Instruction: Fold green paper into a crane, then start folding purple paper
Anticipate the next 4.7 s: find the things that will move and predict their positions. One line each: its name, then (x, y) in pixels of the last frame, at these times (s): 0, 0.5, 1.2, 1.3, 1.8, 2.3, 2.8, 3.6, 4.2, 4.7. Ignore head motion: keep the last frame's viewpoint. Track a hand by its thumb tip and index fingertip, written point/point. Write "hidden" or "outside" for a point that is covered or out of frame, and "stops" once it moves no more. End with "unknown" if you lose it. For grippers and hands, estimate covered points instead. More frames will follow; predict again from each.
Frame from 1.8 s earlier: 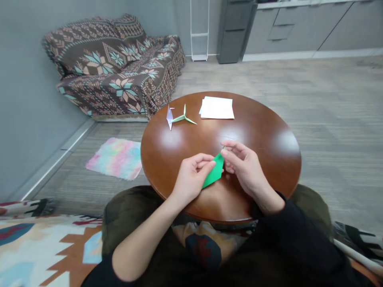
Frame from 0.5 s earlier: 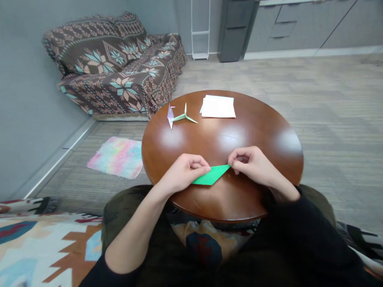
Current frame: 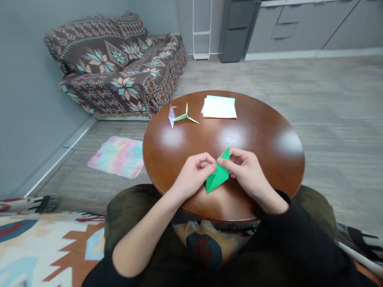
green origami paper: (218, 172) (225, 170) (218, 173) (218, 173) (217, 175) (217, 182) (216, 188) (210, 189) (208, 189) (209, 178)
left hand: (220, 166)/(215, 170) (221, 172)/(214, 174) (227, 167)/(222, 173) (227, 168)/(222, 174) (227, 168)/(223, 172) (220, 160)/(215, 160) (220, 161)/(219, 167) (223, 163)/(220, 169) (225, 167)/(219, 171) (221, 168)/(218, 170)
right hand: (216, 162)/(221, 165) (225, 154)/(232, 160) (219, 158)/(223, 163) (224, 154)/(227, 159) (225, 154)/(226, 158) (219, 158)/(221, 161) (216, 165)/(220, 165) (222, 165)/(222, 167) (221, 168)/(221, 170) (223, 163)/(225, 166)

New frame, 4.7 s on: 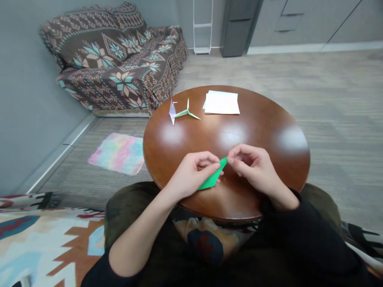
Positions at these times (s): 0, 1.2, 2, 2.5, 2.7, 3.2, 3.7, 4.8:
green origami paper: (212, 176) (210, 180) (209, 181) (204, 175) (207, 178) (207, 177) (215, 168) (219, 163)
left hand: (225, 166)/(222, 168) (219, 171)/(219, 176) (219, 173)/(220, 177) (214, 164)/(213, 170) (217, 165)/(216, 172) (217, 165)/(216, 170) (218, 167)/(219, 158) (205, 164)/(210, 154)
right hand: (227, 160)/(229, 164) (225, 168)/(225, 171) (223, 170)/(223, 173) (234, 161)/(233, 162) (228, 160)/(228, 162) (232, 155)/(233, 158) (229, 153)/(232, 154) (233, 151)/(234, 154)

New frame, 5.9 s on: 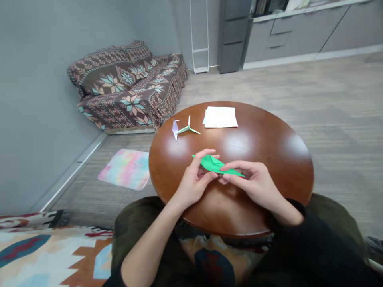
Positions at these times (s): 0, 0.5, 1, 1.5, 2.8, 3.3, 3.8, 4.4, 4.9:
green origami paper: (215, 166) (216, 162) (216, 162) (216, 162) (221, 180) (220, 183) (221, 185) (220, 181) (220, 187)
left hand: (218, 173)/(214, 153) (216, 166)/(213, 167) (219, 165)/(214, 169) (220, 164)/(208, 170) (231, 180)/(231, 186) (232, 178)/(231, 187) (233, 179)/(233, 189) (229, 179)/(224, 168) (228, 177)/(224, 177)
right hand: (224, 177)/(221, 171) (224, 172)/(226, 173) (225, 170)/(230, 175) (223, 170)/(234, 175) (224, 175)/(229, 159) (225, 173)/(228, 178) (224, 173)/(230, 180) (226, 167)/(228, 168) (224, 174)/(228, 176)

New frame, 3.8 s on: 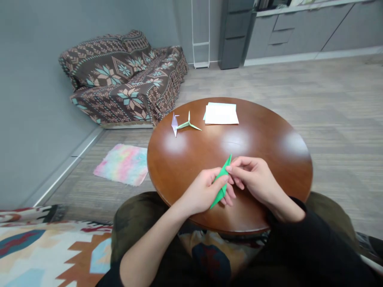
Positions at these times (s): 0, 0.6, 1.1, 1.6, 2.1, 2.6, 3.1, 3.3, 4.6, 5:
green origami paper: (221, 182) (221, 178) (220, 184) (215, 188) (214, 190) (214, 191) (213, 192) (216, 194) (225, 201) (227, 188)
left hand: (235, 176)/(234, 186) (230, 176)/(225, 165) (229, 174)/(225, 174) (231, 176)/(225, 175) (233, 177)/(227, 177) (234, 178)/(228, 177) (234, 178)/(229, 179) (236, 178)/(230, 179) (227, 171)/(222, 174) (218, 161)/(215, 167)
right hand: (225, 170)/(231, 177) (227, 164)/(229, 165) (225, 171)/(229, 173) (225, 173)/(229, 177) (226, 171)/(230, 173) (226, 170)/(226, 172) (228, 172)/(230, 177) (227, 173)/(232, 179) (220, 176)/(225, 178) (221, 172)/(223, 176)

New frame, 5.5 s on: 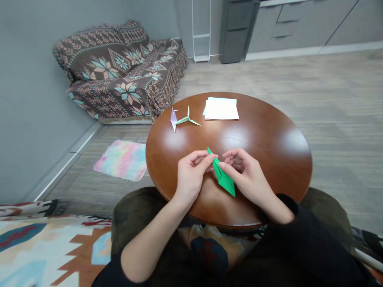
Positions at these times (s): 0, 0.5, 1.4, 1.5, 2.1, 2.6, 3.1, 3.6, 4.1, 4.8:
green origami paper: (223, 175) (220, 173) (223, 174) (224, 174) (225, 177) (210, 163) (207, 191) (208, 147) (208, 153) (205, 153)
left hand: (216, 156)/(213, 156) (218, 155)/(216, 160) (224, 161)/(218, 171) (225, 161)/(218, 172) (223, 160)/(216, 173) (204, 148)/(199, 160) (225, 177)/(223, 182) (219, 160)/(219, 145) (218, 163)/(222, 160) (214, 159)/(212, 160)
right hand: (220, 164)/(222, 162) (219, 166)/(221, 174) (221, 165)/(223, 173) (222, 165)/(223, 171) (222, 168)/(223, 172) (226, 173)/(225, 175) (221, 167)/(222, 167) (226, 160)/(230, 159) (218, 166)/(227, 163) (222, 172)/(227, 166)

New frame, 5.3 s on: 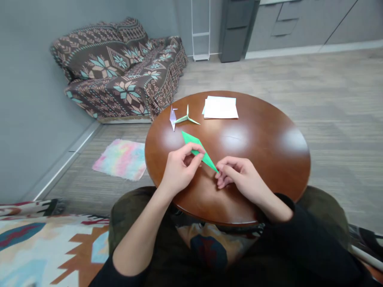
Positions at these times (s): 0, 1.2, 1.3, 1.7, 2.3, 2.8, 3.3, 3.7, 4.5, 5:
green origami paper: (199, 150) (196, 137) (192, 135) (202, 139) (196, 147) (198, 146) (197, 145) (215, 158) (205, 149) (215, 145)
left hand: (206, 155)/(205, 157) (214, 152)/(208, 152) (211, 150)/(205, 150) (222, 157)/(216, 157) (220, 155)/(219, 155) (223, 157)/(217, 162) (222, 156)/(216, 161) (233, 186)/(228, 185) (213, 157)/(203, 160) (217, 145)/(216, 147)
right hand: (216, 168)/(217, 173) (224, 171)/(225, 174) (225, 170)/(224, 173) (218, 161)/(220, 168) (222, 159)/(220, 167) (219, 166)/(221, 168) (223, 168)/(225, 168) (220, 162)/(222, 165) (228, 130)/(232, 138) (217, 140)/(216, 141)

